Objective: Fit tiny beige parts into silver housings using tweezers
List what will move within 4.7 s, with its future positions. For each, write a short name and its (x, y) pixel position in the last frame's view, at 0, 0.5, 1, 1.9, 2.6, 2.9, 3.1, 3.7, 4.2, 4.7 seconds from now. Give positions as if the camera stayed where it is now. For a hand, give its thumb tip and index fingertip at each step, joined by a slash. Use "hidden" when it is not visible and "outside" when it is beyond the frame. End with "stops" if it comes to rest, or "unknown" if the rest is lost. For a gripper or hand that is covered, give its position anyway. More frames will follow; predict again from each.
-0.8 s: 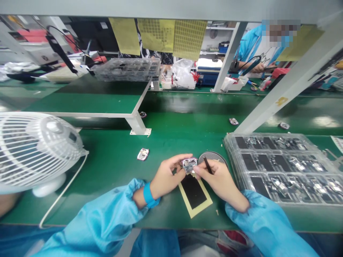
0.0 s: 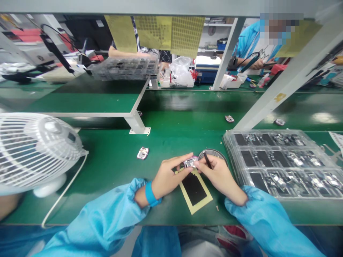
black tweezers: (207, 161) (208, 161) (207, 161) (205, 159) (204, 161) (203, 161) (203, 162) (209, 164) (202, 169) (209, 158)
silver housing: (191, 162) (191, 162) (191, 164) (191, 166) (192, 166) (192, 167) (192, 169) (188, 164) (186, 166) (185, 163)
left hand: (191, 169)/(193, 155) (192, 168)/(191, 154) (193, 169)/(193, 155) (186, 166)/(194, 157) (190, 170)/(196, 158) (192, 169)/(195, 160) (194, 170)/(197, 164) (187, 166)/(193, 159) (186, 167)/(193, 159) (182, 164)/(190, 157)
right hand: (194, 162)/(198, 168) (195, 162)/(199, 159) (193, 163)/(195, 159) (192, 162)/(194, 163) (190, 164)/(195, 166) (191, 164)/(197, 168) (191, 166)/(198, 169) (194, 165)/(197, 161) (194, 168)/(191, 165) (203, 159)/(201, 159)

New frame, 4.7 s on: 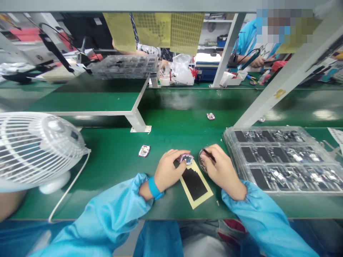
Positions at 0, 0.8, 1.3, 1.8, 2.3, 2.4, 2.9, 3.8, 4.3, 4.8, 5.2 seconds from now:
black tweezers: (209, 155) (222, 187) (219, 194) (209, 159) (209, 162) (213, 163) (214, 175) (216, 174) (224, 179) (317, 164) (257, 128)
silver housing: (186, 158) (173, 119) stops
silver housing: (211, 116) (211, 116) (196, 141) (188, 171) (188, 171) (188, 170) (189, 168) (189, 168) (192, 169) (195, 171) (191, 166)
left hand: (183, 161)/(190, 153) (206, 120)/(201, 109) (201, 144)/(197, 135) (193, 168)/(190, 165) (190, 167)/(190, 166) (190, 167)/(190, 166) (190, 166)/(190, 163) (191, 166)/(191, 162) (192, 166)/(193, 161) (192, 161)/(193, 160) (195, 168)/(190, 154)
right hand: (204, 156)/(202, 156) (217, 186)/(213, 189) (211, 188)/(209, 193) (199, 165)/(199, 163) (199, 166)/(200, 166) (202, 167)/(202, 166) (201, 173)/(202, 172) (201, 172)/(202, 171) (209, 175)/(210, 175) (294, 157)/(277, 164) (249, 133)/(255, 133)

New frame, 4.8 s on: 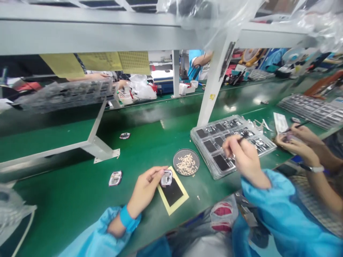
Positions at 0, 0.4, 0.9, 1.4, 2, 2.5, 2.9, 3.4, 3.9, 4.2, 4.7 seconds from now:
black tweezers: (238, 141) (212, 124) (217, 125) (183, 169) (178, 173) (179, 172) (188, 173) (181, 172) (180, 168) stops
left hand: (165, 170)/(168, 168) (169, 176)/(164, 164) (170, 174)/(168, 175) (171, 180)/(171, 172) (167, 182)/(171, 173) (166, 181)/(171, 173) (171, 177)/(167, 176) (163, 170)/(168, 169) (172, 180)/(170, 168) (171, 180)/(170, 168) (169, 179)/(170, 169)
right hand: (227, 140)/(222, 148) (208, 130)/(212, 128) (211, 131)/(215, 130) (176, 173)/(173, 173) (173, 176)/(170, 175) (175, 174)/(175, 175) (179, 177)/(177, 175) (172, 178)/(177, 184) (171, 173)/(181, 181) (171, 173)/(179, 179) (168, 177)/(174, 170)

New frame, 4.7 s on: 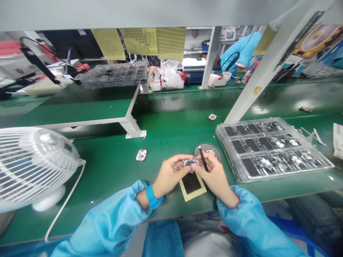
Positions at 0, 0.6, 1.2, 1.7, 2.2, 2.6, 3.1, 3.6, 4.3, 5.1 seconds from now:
black tweezers: (203, 158) (203, 159) (207, 157) (200, 168) (208, 157) (226, 184) (234, 177) (220, 174) (202, 155) (207, 166)
silver housing: (191, 163) (192, 166) (193, 168) (188, 166) (190, 167) (185, 152) (176, 115) stops
silver housing: (212, 117) (212, 117) (212, 117) (212, 117) (212, 117) (212, 117) (206, 117) (192, 155) (179, 167) (179, 166)
left hand: (193, 168)/(193, 158) (194, 169)/(197, 164) (192, 170)/(195, 164) (190, 169)/(195, 164) (191, 168)/(194, 162) (185, 151)/(189, 146) (207, 120)/(200, 116) (190, 153)/(192, 150) (183, 168)/(190, 166) (181, 168)/(187, 165)
right hand: (191, 166)/(196, 161) (190, 166)/(198, 170) (196, 161)/(197, 160) (195, 169)/(193, 167) (207, 158)/(203, 155) (219, 181)/(216, 185) (223, 176)/(217, 179) (210, 174)/(207, 173) (195, 158)/(194, 158) (197, 167)/(195, 166)

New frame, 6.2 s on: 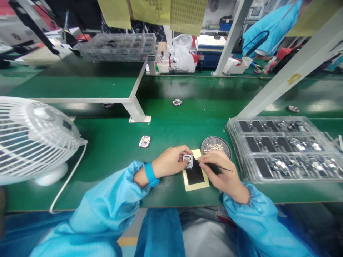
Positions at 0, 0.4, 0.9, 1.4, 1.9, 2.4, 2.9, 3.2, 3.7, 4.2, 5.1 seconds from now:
black tweezers: (215, 166) (216, 164) (216, 161) (232, 163) (227, 166) (221, 168) (218, 176) (223, 178) (299, 164) (299, 162) (215, 155)
silver housing: (188, 161) (187, 161) (188, 162) (192, 159) (191, 158) (196, 158) (197, 155) (199, 152) (197, 159) (198, 161) (198, 158)
small circuit board: hidden hidden hidden hidden hidden hidden hidden hidden (280, 166) (281, 169) (197, 159)
left hand: (186, 161)/(192, 157) (186, 162)/(192, 156) (189, 160)/(193, 157) (195, 160)/(196, 153) (197, 151)/(196, 153) (195, 152)/(200, 150) (195, 153)/(200, 148) (193, 149)/(196, 144) (200, 154)/(197, 152) (194, 150)/(200, 153) (197, 166)/(200, 149)
right hand: (202, 165)/(200, 163) (202, 166)/(201, 163) (205, 165)/(205, 166) (215, 162)/(217, 161) (210, 166)/(211, 165) (204, 167)/(205, 164) (202, 171)/(203, 170) (207, 174)/(207, 172) (283, 164)/(286, 162) (282, 165)/(291, 162) (203, 159)/(202, 161)

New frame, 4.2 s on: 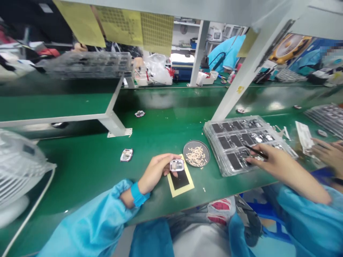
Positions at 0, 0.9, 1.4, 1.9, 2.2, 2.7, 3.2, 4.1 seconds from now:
black tweezers: (257, 151) (193, 157) (193, 157) (193, 157) (188, 158) (190, 158) (190, 158) (189, 164)
small circuit board: (247, 160) (179, 164) (179, 163) (178, 161) hidden hidden hidden hidden
left hand: (175, 155)/(181, 158) (179, 170)/(181, 154) (180, 168)/(181, 154) (181, 166)/(181, 154) (181, 165)/(184, 156) (180, 165)/(183, 156) (181, 166)/(183, 160) (178, 166)/(182, 157)
right hand: (246, 156)/(252, 153) (183, 162)/(184, 165) (183, 161)/(184, 163) (181, 163)/(187, 158) (178, 164)/(181, 158) (179, 160)/(183, 162) (178, 162)/(182, 164) (182, 164)/(179, 163)

